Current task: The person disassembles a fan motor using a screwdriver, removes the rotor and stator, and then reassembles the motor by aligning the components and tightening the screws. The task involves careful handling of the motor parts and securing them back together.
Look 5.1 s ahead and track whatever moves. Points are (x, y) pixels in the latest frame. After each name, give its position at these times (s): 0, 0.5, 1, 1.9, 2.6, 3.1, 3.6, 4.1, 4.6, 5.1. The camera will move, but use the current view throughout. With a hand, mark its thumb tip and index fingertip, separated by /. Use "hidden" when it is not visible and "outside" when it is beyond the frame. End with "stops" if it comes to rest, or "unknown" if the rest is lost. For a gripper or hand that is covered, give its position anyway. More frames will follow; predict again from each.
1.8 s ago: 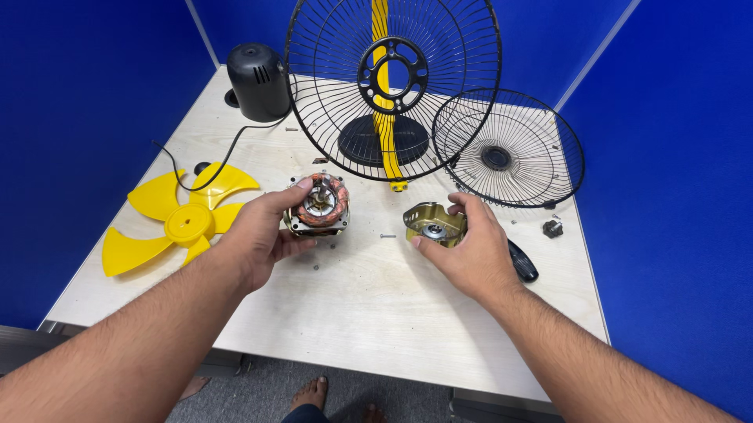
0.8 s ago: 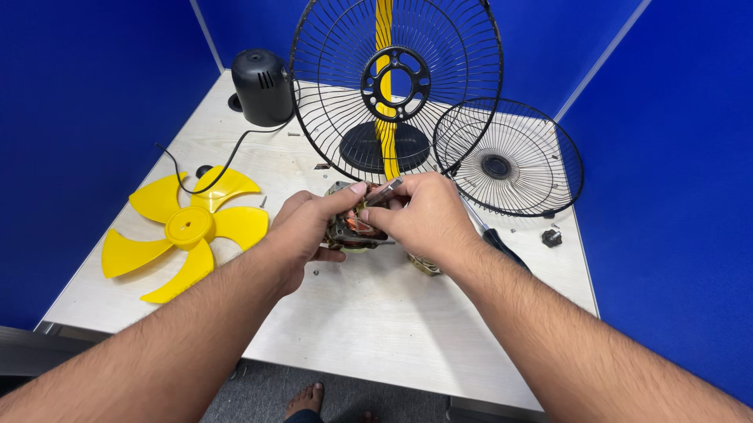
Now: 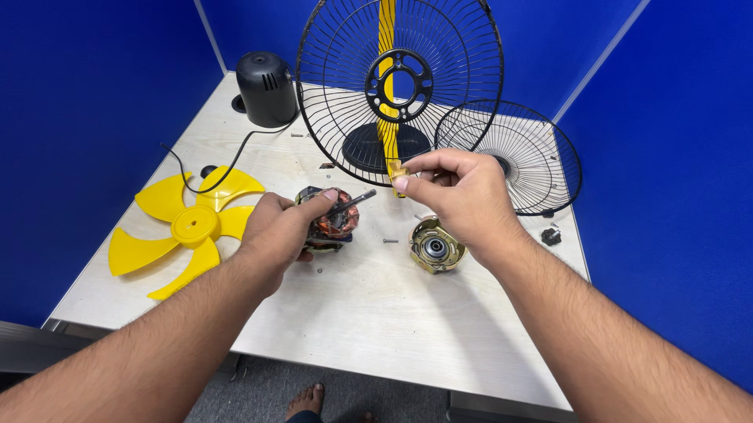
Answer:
fan motor body with copper windings and shaft: (327, 220) (318, 227) (319, 231) (314, 229) (319, 237) (319, 237) (319, 237) (320, 237) (319, 245) (322, 244)
small tan star-shaped shaft washer: (399, 172) (424, 159) (438, 163) (424, 176) (354, 186) (362, 184) (351, 195) (347, 204) (339, 219) (334, 230)
left hand: (333, 196)/(301, 216) (312, 201)/(318, 224) (315, 202)/(323, 229) (309, 197)/(319, 226) (319, 204)/(327, 235) (318, 205)/(325, 236) (320, 206)/(327, 235) (320, 205)/(327, 236) (325, 209)/(313, 238) (327, 208)/(312, 235)
right hand: (396, 184)/(401, 171) (435, 164)/(413, 155) (446, 166)/(423, 144) (440, 182)/(413, 159) (364, 189)/(359, 175) (375, 187)/(367, 180) (363, 193)/(358, 188) (356, 205)/(354, 197) (345, 235)/(350, 225) (339, 245)/(352, 246)

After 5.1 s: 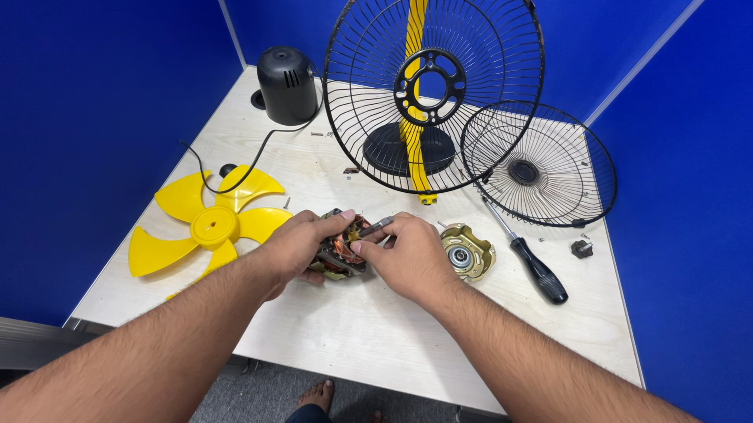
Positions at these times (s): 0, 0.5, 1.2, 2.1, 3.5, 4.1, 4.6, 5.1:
brass-colored motor end cover: (464, 254) (464, 254) (476, 262) (485, 263) (382, 246) (356, 232) (355, 230) (341, 233)
left hand: (347, 213)/(330, 239) (352, 216)/(334, 239) (337, 206)/(341, 238) (344, 213)/(328, 236) (345, 212)/(347, 243) (336, 212)/(336, 242) stops
right hand: (358, 251)/(371, 252) (361, 253)/(369, 240) (457, 258)/(449, 246) (453, 287)/(485, 231) (369, 262)/(387, 180) (361, 253)/(380, 157) (365, 252)/(385, 157) (357, 257)/(370, 157)

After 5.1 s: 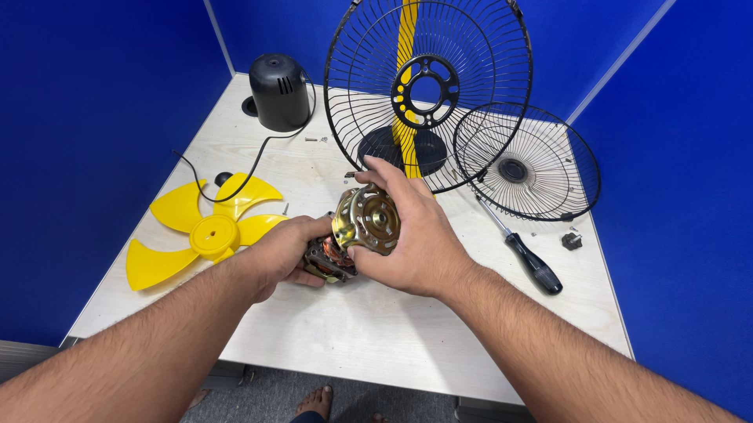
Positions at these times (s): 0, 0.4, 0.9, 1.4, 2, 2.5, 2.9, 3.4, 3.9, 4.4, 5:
fan motor body with copper windings and shaft: (329, 256) (319, 256) (320, 252) (328, 249) (356, 239) (364, 244) (367, 247) (368, 238) (374, 232) (371, 230) (338, 226)
brass-colored motor end cover: (367, 220) (349, 223) (340, 219) (345, 216) (372, 219) (379, 232) (381, 235) (377, 224) (378, 227) (373, 225) (352, 233)
left hand: (333, 215)/(339, 241) (319, 220)/(334, 241) (309, 218)/(336, 242) (316, 214)/(344, 235) (323, 167)/(365, 222) (347, 178)/(367, 230) (357, 185)/(379, 217) (373, 206)/(367, 228) (382, 219)/(359, 206) (378, 212)/(366, 211) (357, 226)/(315, 205)
right hand: (360, 255)/(369, 156) (336, 266)/(344, 158) (318, 263)/(347, 176) (324, 256)/(353, 179) (351, 259)/(376, 183) (365, 281)/(380, 194) (367, 283)/(379, 197) (375, 270)/(403, 190) (410, 214)/(393, 206) (402, 211)/(383, 216) (437, 235)/(430, 229)

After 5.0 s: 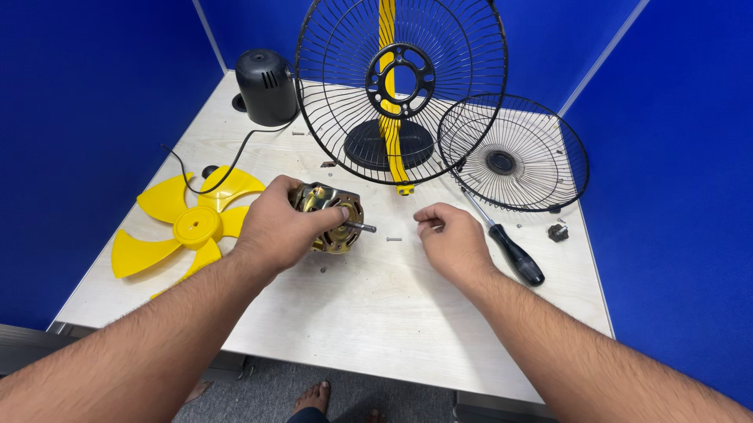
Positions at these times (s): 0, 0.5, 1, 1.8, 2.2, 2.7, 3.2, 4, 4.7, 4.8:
fan motor body with copper windings and shaft: (324, 217) (335, 230) (342, 228) (348, 221) (351, 222) (345, 225) (343, 232) (348, 227) (373, 226) (385, 225)
brass-colored motor end cover: (338, 224) (347, 239) (354, 233) (362, 227) (362, 228) (360, 233) (359, 240) (365, 233) (390, 229) (403, 230)
silver motor screw: (394, 239) (400, 243) (390, 211) (366, 214) (363, 215) (360, 210) (355, 211) hidden hidden hidden
left hand: (341, 217)/(301, 197) (355, 244)/(311, 204) (364, 240)/(315, 213) (384, 249)/(325, 214) (382, 251)/(328, 217) (373, 255)/(330, 223) (357, 244)/(322, 204) (364, 241)/(328, 225) (380, 251)/(352, 221) (390, 254)/(364, 225)
right hand: (424, 227)/(417, 221) (395, 248)/(399, 245) (391, 212)/(386, 206) (369, 222)/(370, 217) (364, 224)/(364, 218) (366, 218)/(364, 215) (363, 213)/(363, 217) (361, 232)/(361, 210) (379, 266)/(389, 188) (387, 268)/(400, 188)

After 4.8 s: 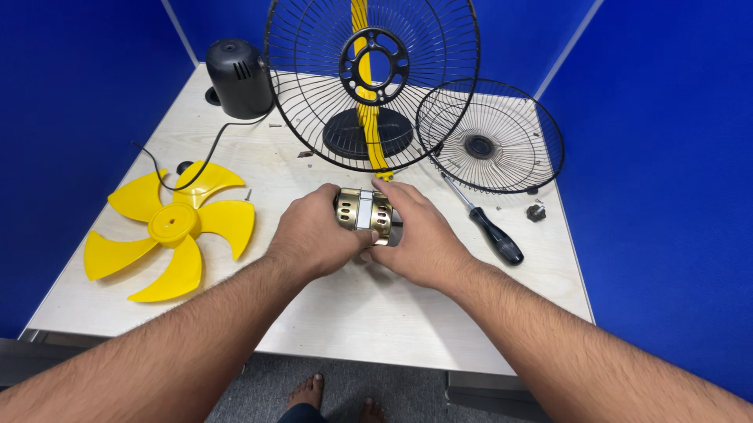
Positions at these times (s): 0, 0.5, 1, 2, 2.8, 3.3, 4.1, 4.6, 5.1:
fan motor body with copper windings and shaft: (362, 214) (398, 221) (390, 228) (384, 235) stops
brass-colored motor end cover: (381, 217) (416, 227) (410, 230) (405, 234) (404, 230) (401, 239) stops
silver motor screw: hidden hidden hidden hidden hidden hidden (405, 204) (386, 188) (377, 178)
small metal nut: hidden hidden (302, 263) (346, 197) hidden hidden hidden (377, 185) (373, 178)
left hand: (369, 242)/(342, 215) (395, 244)/(369, 219) (299, 257)/(300, 251) (345, 200)/(341, 204) (364, 200)/(363, 210) (368, 192)/(365, 202) (362, 189)/(363, 197) (374, 184)/(370, 179) (369, 179)/(373, 169)
right hand: (367, 256)/(376, 175) (393, 252)/(401, 192) (385, 257)/(397, 188) (380, 266)/(384, 198) (380, 268)/(400, 198) (402, 211)/(396, 207) (419, 200)/(416, 207) (395, 187)/(397, 181) (388, 180)/(383, 175)

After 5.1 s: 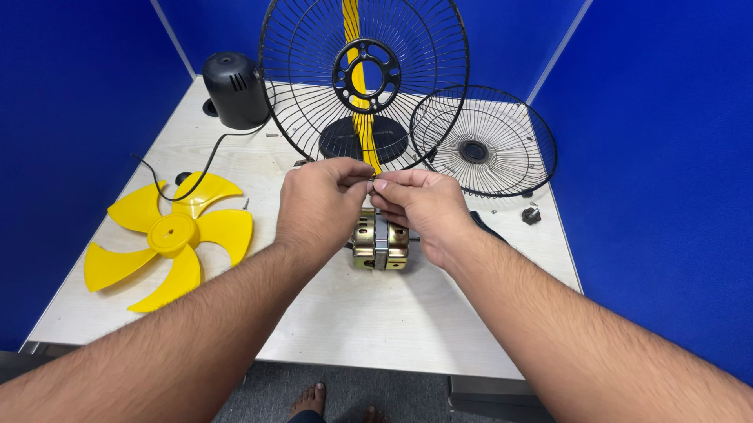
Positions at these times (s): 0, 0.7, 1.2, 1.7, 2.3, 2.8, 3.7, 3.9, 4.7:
silver motor screw: (373, 183) (373, 183) (373, 183) (386, 209) (384, 212) (382, 211) (386, 213) (388, 215) (397, 210)
small metal nut: (368, 183) hidden hidden (360, 206) (359, 206) (363, 208) (369, 210) hidden hidden
left hand: (364, 185)/(368, 175) (370, 198)/(372, 172) (358, 188)/(366, 180) (357, 205)/(353, 208) (355, 203)/(354, 215) (354, 200)/(352, 212) (364, 209)/(360, 214) (368, 218)/(370, 212) (393, 249)/(376, 207)
right hand: (384, 185)/(379, 181) (377, 186)/(374, 190) (385, 174)/(384, 177) (397, 208)/(403, 214) (391, 214)/(394, 218) (389, 214)/(392, 217) (391, 217)/(396, 220) (395, 218)/(397, 221) (406, 214)/(404, 214)

